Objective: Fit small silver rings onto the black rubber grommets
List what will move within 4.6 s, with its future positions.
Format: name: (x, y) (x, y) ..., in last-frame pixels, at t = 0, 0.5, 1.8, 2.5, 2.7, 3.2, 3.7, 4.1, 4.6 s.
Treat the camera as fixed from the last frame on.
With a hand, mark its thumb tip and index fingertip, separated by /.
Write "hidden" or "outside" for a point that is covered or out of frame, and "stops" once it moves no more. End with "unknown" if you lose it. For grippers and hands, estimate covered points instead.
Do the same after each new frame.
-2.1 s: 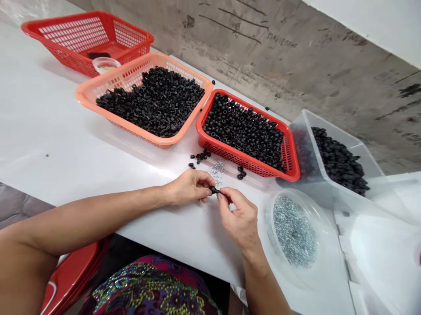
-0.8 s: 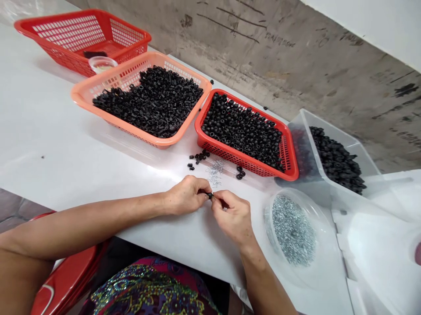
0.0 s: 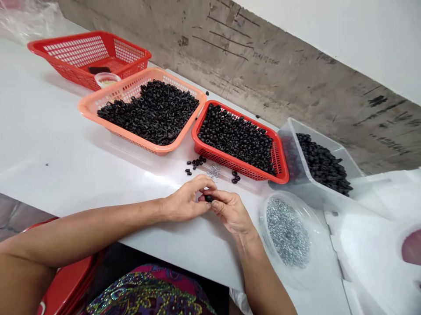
black rubber grommet: (234, 181) (234, 181) (235, 182) (205, 190) (204, 188) (204, 184) (206, 188) (208, 191) (205, 181)
left hand: (212, 205)/(219, 193) (215, 206)/(222, 195) (204, 179)/(206, 172) (205, 192)/(208, 191) (203, 189)/(206, 186) (204, 189)/(205, 182) (207, 193)/(209, 185) (208, 196)/(210, 190) (207, 184)/(204, 178)
right hand: (212, 202)/(204, 193) (205, 202)/(196, 197) (235, 184)/(231, 179) (212, 193)/(206, 187) (235, 185)/(233, 180) (236, 183)/(233, 182) (217, 192)/(216, 193) (216, 194)/(208, 192) (226, 189)/(219, 179)

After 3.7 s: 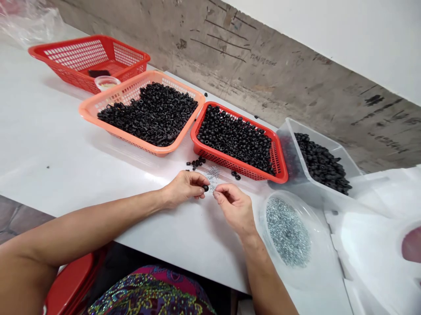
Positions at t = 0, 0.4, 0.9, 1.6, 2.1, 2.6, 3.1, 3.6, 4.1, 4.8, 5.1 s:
black rubber grommet: (206, 188) (207, 191) (204, 181) (201, 177) (204, 181) (205, 182) (206, 185) (193, 156) (191, 156) (202, 174) (207, 189)
small silver ring: hidden hidden hidden hidden (217, 185) (210, 185) (207, 185) hidden hidden hidden hidden
left hand: (207, 193)/(209, 185) (207, 196)/(210, 190) (206, 184)/(204, 178) (201, 180)/(201, 174) (204, 186)/(204, 179) (205, 186)/(207, 179) (207, 188)/(206, 181) (192, 159)/(191, 156) (190, 158)/(190, 155) (203, 176)/(202, 171) (209, 191)/(209, 186)
right hand: (216, 192)/(216, 193) (216, 194)/(208, 193) (226, 189)/(219, 179) (219, 188)/(214, 190) (218, 184)/(218, 188) (211, 185)/(211, 189) (218, 189)/(218, 188) (223, 184)/(222, 186) (201, 179)/(197, 174) (217, 187)/(214, 183) (219, 191)/(218, 185)

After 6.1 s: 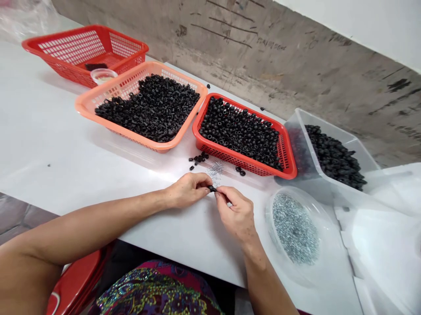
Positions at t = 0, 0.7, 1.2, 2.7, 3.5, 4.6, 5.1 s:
black rubber grommet: (211, 188) (210, 195) (214, 195) (382, 159) hidden hidden hidden
black rubber grommet: (243, 173) (243, 173) (243, 173) (243, 173) hidden (207, 176) (205, 173)
left hand: (207, 191)/(213, 191) (207, 197)/(211, 199) (211, 195)/(218, 201) (209, 181)/(213, 170) (207, 174)/(209, 165) (210, 180)/(211, 176) (207, 172)/(207, 168)
right hand: (219, 193)/(213, 192) (215, 197)/(213, 198) (217, 198)/(219, 195) (366, 156)/(386, 144) (239, 175)/(236, 168) (228, 184)/(226, 179) (217, 186)/(211, 187)

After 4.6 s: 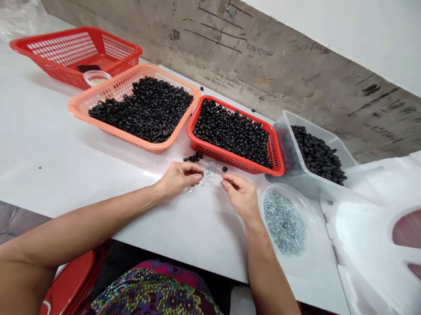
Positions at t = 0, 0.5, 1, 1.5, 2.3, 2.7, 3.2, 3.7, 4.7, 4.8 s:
black rubber grommet: (201, 175) (199, 172) (199, 174) (203, 181) (205, 185) (206, 188) (210, 210) (209, 212) (207, 190) (208, 190)
black plastic loop insert: (186, 167) (186, 167) (186, 167) (186, 167) (186, 167) (186, 167) (186, 167) (194, 174) (212, 190) (212, 190)
small silver ring: hidden hidden hidden (212, 181) (212, 185) (208, 187) (209, 210) (206, 212) hidden hidden
left hand: (204, 178)/(204, 174) (200, 170)/(201, 167) (200, 173)/(200, 170) (205, 184)/(205, 176) (207, 186)/(206, 181) (210, 191)/(207, 187) (209, 212)/(213, 208) (204, 217)/(211, 211) (207, 192)/(208, 188) (207, 192)/(208, 188)
right hand: (221, 181)/(219, 177) (211, 184)/(205, 186) (215, 179)/(212, 181) (215, 182)/(212, 182) (216, 186)/(213, 185) (208, 190)/(209, 188) (216, 177)/(214, 176) (192, 164)/(186, 166) (215, 192)/(212, 190) (215, 192)/(212, 190)

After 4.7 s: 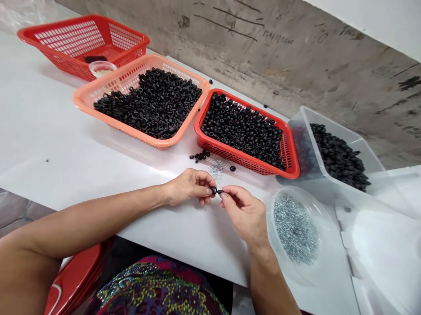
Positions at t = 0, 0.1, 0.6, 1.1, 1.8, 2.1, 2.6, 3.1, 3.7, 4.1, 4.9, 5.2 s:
black rubber grommet: (214, 191) (214, 191) (212, 192) (211, 196) (215, 196) (215, 193) (232, 189) hidden hidden hidden hidden hidden
black rubber grommet: (233, 168) (233, 168) (233, 168) (233, 168) (233, 168) (233, 168) (233, 168) (233, 168) (233, 171) (212, 184) (205, 172) (209, 177)
left hand: (214, 194)/(215, 189) (214, 193)/(215, 189) (209, 195)/(215, 193) (206, 197)/(213, 199) (211, 194)/(219, 197) (214, 202)/(231, 187) (213, 198)/(229, 179) (200, 161)/(203, 151) (201, 165)/(205, 159) (214, 187)/(219, 186) (207, 172)/(206, 168) (210, 177)/(213, 169)
right hand: (223, 194)/(219, 192) (223, 194)/(219, 191) (220, 197)/(214, 196) (215, 198)/(214, 201) (218, 199)/(207, 189) (217, 198)/(209, 194) (231, 194)/(225, 181) (326, 162)/(355, 140) (233, 172)/(230, 168) (217, 184)/(217, 180) (222, 182)/(220, 186) (218, 184)/(217, 186)

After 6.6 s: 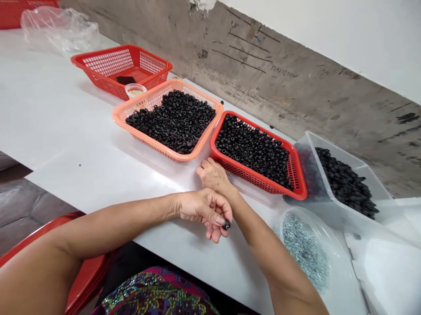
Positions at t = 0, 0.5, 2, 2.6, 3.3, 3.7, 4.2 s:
black rubber grommet: (227, 225) (224, 235) (228, 203) (225, 205) (223, 207) (229, 209) (231, 208)
black plastic loop insert: (204, 171) (204, 170) (231, 205) (227, 208) (225, 209) (230, 211) hidden
left hand: (227, 222)/(230, 221) (224, 237)/(228, 233) (228, 207)/(227, 202) (221, 209)/(225, 208) (219, 211)/(224, 212) (225, 208)/(232, 212) (229, 210)/(236, 197)
right hand: (201, 171)/(199, 174) (212, 172)/(205, 172) (235, 209)/(232, 207) (234, 212)/(227, 216) (230, 213)/(225, 217) (230, 214)/(224, 205) (231, 213)/(224, 200)

